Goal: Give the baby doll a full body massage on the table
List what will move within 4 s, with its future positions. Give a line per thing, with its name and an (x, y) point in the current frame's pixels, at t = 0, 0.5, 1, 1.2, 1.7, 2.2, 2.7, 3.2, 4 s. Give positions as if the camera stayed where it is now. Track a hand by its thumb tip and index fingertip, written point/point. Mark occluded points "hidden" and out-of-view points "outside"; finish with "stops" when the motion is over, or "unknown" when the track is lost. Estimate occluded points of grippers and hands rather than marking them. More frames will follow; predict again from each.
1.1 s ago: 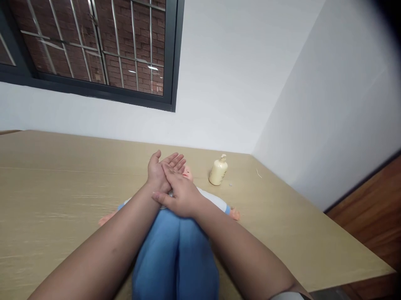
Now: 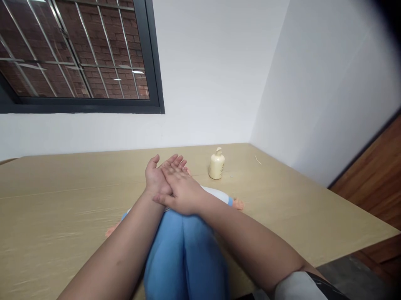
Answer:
left hand: (159, 154)/(174, 153) (166, 159)/(170, 159) (169, 192)/(172, 188) (170, 193)/(175, 188) (169, 200)/(174, 189) (192, 236)/(197, 201) (167, 192)/(170, 187) (170, 195)/(173, 188) (203, 283)/(215, 235)
right hand: (151, 198)/(162, 167) (159, 200)/(162, 193) (179, 265)/(159, 260) (176, 249)/(160, 229) (195, 188)/(191, 189) (195, 186)/(192, 188) (194, 192)/(188, 187) (176, 238)/(164, 221) (194, 186)/(192, 186)

